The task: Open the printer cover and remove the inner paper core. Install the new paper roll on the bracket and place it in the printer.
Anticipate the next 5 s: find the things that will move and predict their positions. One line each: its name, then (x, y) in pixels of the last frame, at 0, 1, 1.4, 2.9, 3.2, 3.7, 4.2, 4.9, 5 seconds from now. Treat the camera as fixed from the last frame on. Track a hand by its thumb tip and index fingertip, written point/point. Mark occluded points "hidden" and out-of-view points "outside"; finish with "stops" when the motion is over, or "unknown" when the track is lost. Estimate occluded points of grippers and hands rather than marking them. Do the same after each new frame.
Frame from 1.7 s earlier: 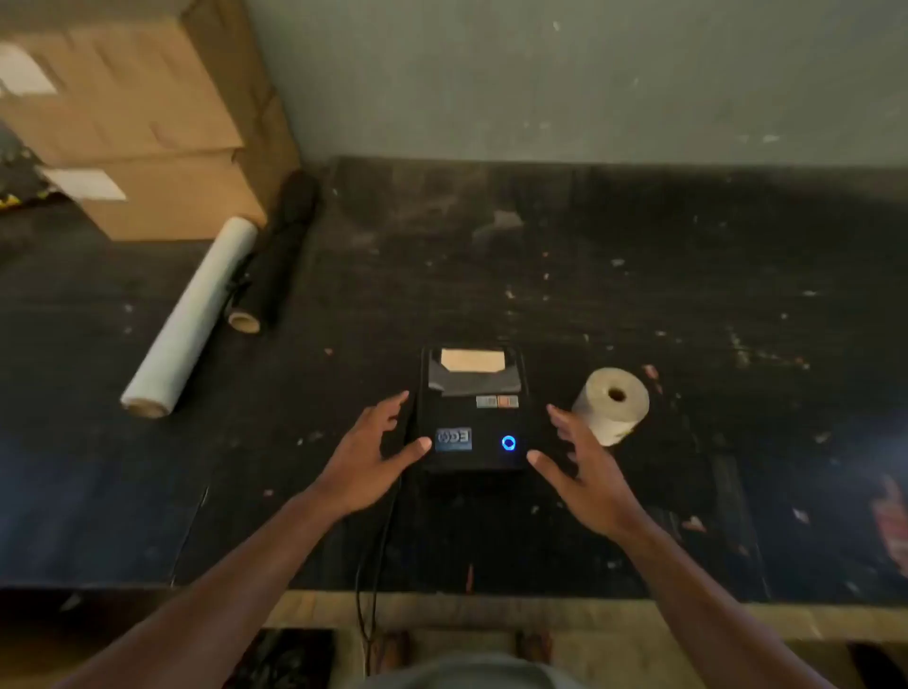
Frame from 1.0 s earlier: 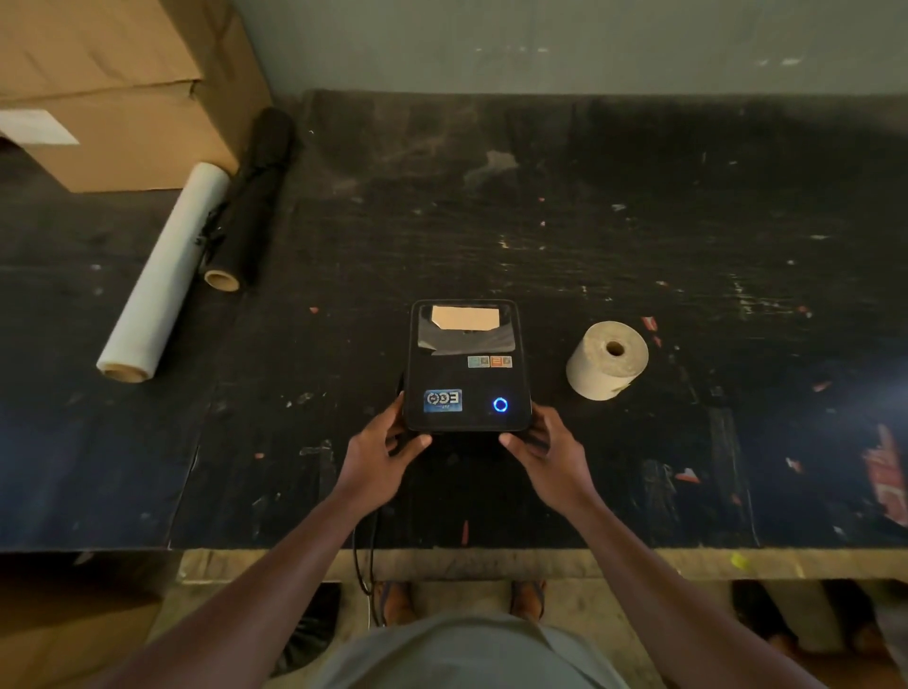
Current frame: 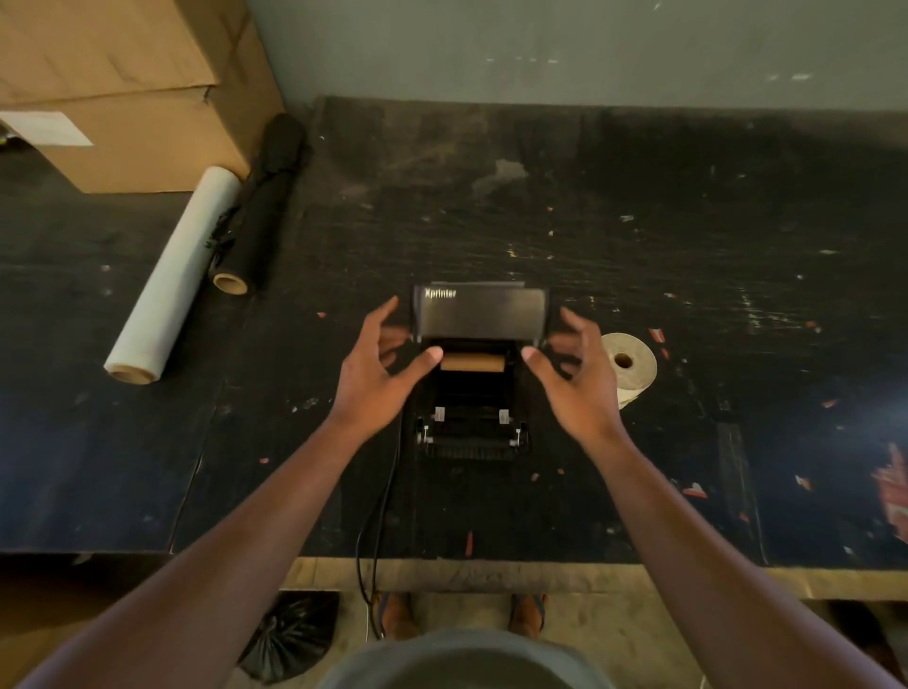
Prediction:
black printer cover: (480, 313) (477, 257) stops
brown cardboard core: (472, 362) (471, 362) (480, 341) (695, 505) (702, 499) (694, 500) (644, 477) stops
white paper roll: (629, 367) (629, 367) (629, 367) (629, 367) (629, 367) (628, 367) (622, 376) (598, 394) (592, 399)
black plastic roll spindle: hidden (429, 361) (444, 331) (603, 446) (595, 472) (586, 470) stops
small yellow sticker: hidden hidden hidden (634, 402) (634, 402) (635, 398) (635, 394) (615, 412) (612, 417)
left hand: (436, 354)/(393, 303) (435, 373)/(436, 347) (442, 333)/(442, 319) (582, 422)/(576, 409) (591, 446)/(581, 432) (646, 402)/(616, 360) (638, 380)/(611, 368) (603, 388)/(580, 391) (599, 392)/(572, 396)
right hand: (524, 353)/(562, 311) (507, 373)/(508, 352) (520, 350)/(519, 344) (729, 530)/(720, 516) (734, 529)/(732, 517) (725, 527)/(722, 517) (659, 500)/(672, 480) (618, 418)/(625, 404) (619, 422)/(625, 411)

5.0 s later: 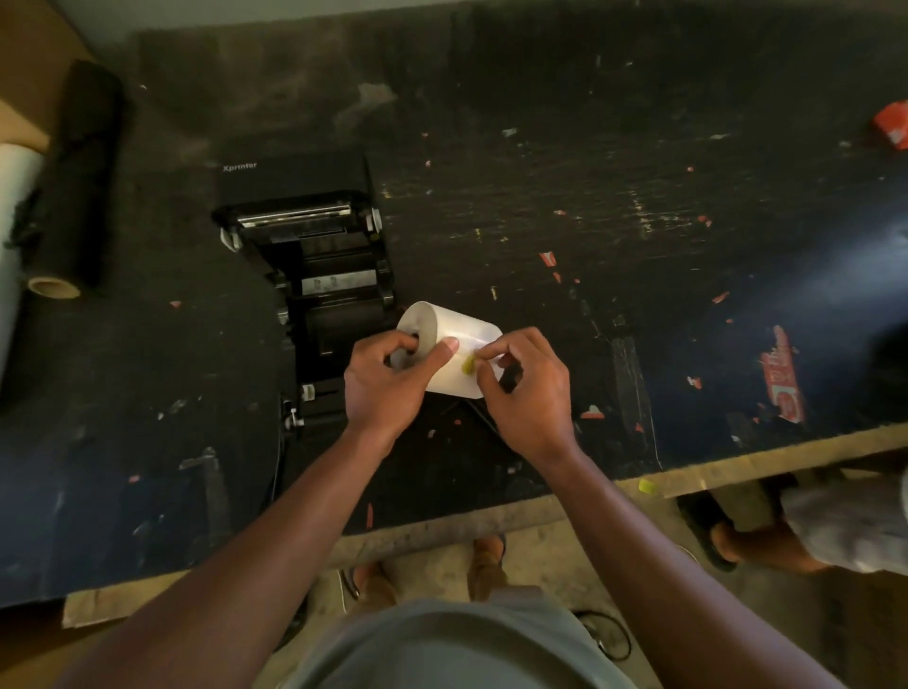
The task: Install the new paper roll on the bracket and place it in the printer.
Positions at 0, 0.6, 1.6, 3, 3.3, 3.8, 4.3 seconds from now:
white paper roll: (450, 349) (393, 354) (349, 380) (523, 360) (631, 330) (674, 384) (681, 399)
black plastic roll spindle: (478, 413) (478, 413) (474, 340) hidden (568, 313) (611, 367) (619, 381)
black plastic spindle end guide: hidden hidden hidden hidden hidden (554, 364) (572, 358)
small yellow sticker: (470, 365) (536, 412) stops
left hand: (450, 341)/(430, 349) (366, 344)/(366, 365) (295, 384)/(305, 378) (501, 345)/(471, 338) (540, 310)/(532, 316) (558, 374)/(561, 357) (571, 369)/(576, 342)
right hand: (478, 369)/(482, 356) (541, 410)/(538, 400) (516, 330)/(519, 314) (563, 345)/(562, 362) (677, 325)/(670, 336) (717, 380)/(711, 392) (724, 398)/(726, 406)

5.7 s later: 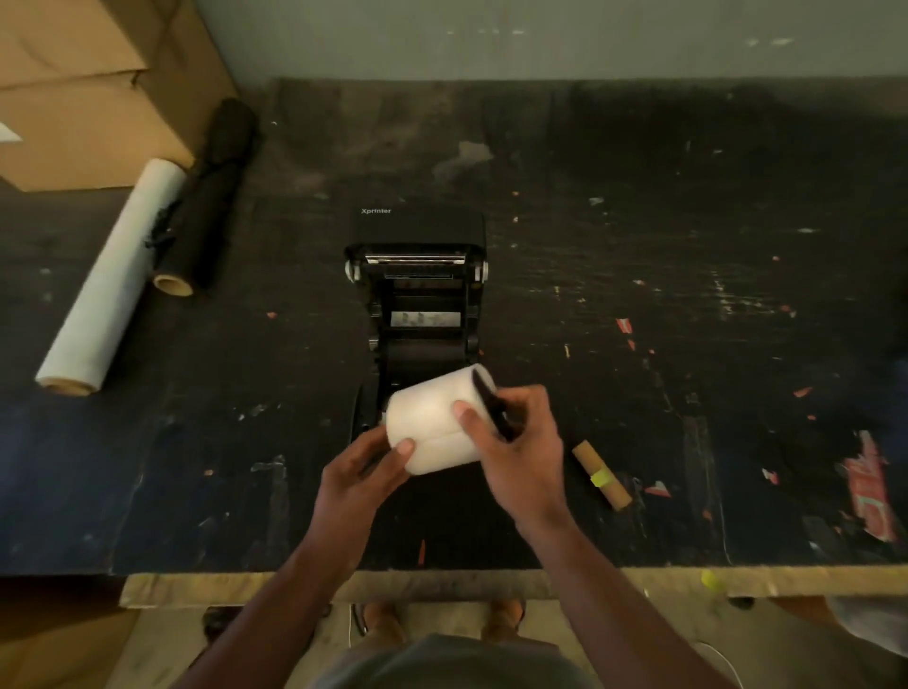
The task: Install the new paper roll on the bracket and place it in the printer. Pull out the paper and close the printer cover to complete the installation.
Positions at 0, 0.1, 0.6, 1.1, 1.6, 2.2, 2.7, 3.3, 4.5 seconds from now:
white paper roll: (440, 419) (407, 418) (390, 375) (422, 357) (426, 364) (424, 361) (425, 364) stops
black plastic roll spindle: (492, 405) (456, 400) (439, 369) hidden hidden hidden hidden hidden hidden
left hand: (399, 449)/(407, 426) (370, 456)/(378, 432) (359, 395)/(353, 370) (394, 373)/(374, 351) (398, 380)/(379, 355) (393, 374)/(381, 363) (391, 390)/(387, 388) (392, 409)/(387, 405) (398, 424)/(395, 416)
right hand: (462, 409)/(493, 394) (420, 410)/(453, 388) (415, 378)/(434, 360) (442, 366)/(462, 351) (445, 370)/(463, 354) (451, 371)/(458, 365) (450, 390)/(453, 386) (454, 406)/(454, 401) (415, 457)/(423, 426)

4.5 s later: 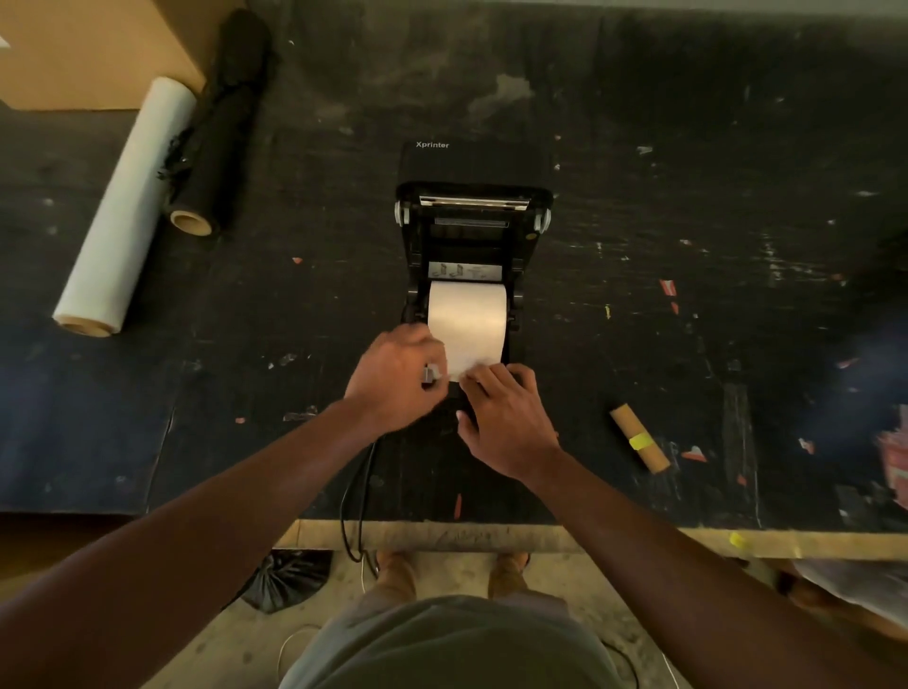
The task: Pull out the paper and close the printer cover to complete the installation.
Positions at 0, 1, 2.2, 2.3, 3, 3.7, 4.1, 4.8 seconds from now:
black printer cover: (474, 193) (474, 193) (475, 194) (474, 192) (467, 334) stops
left hand: (443, 380)/(440, 372) (448, 414)/(455, 392) (401, 181)/(387, 161) (414, 165)/(401, 155) (400, 396)/(388, 345) (402, 404)/(390, 360) stops
right hand: (459, 414)/(465, 383) (472, 406)/(468, 403) (557, 161)/(551, 179) (541, 145)/(533, 180) (525, 401)/(544, 364) (520, 414)/(539, 377) stops

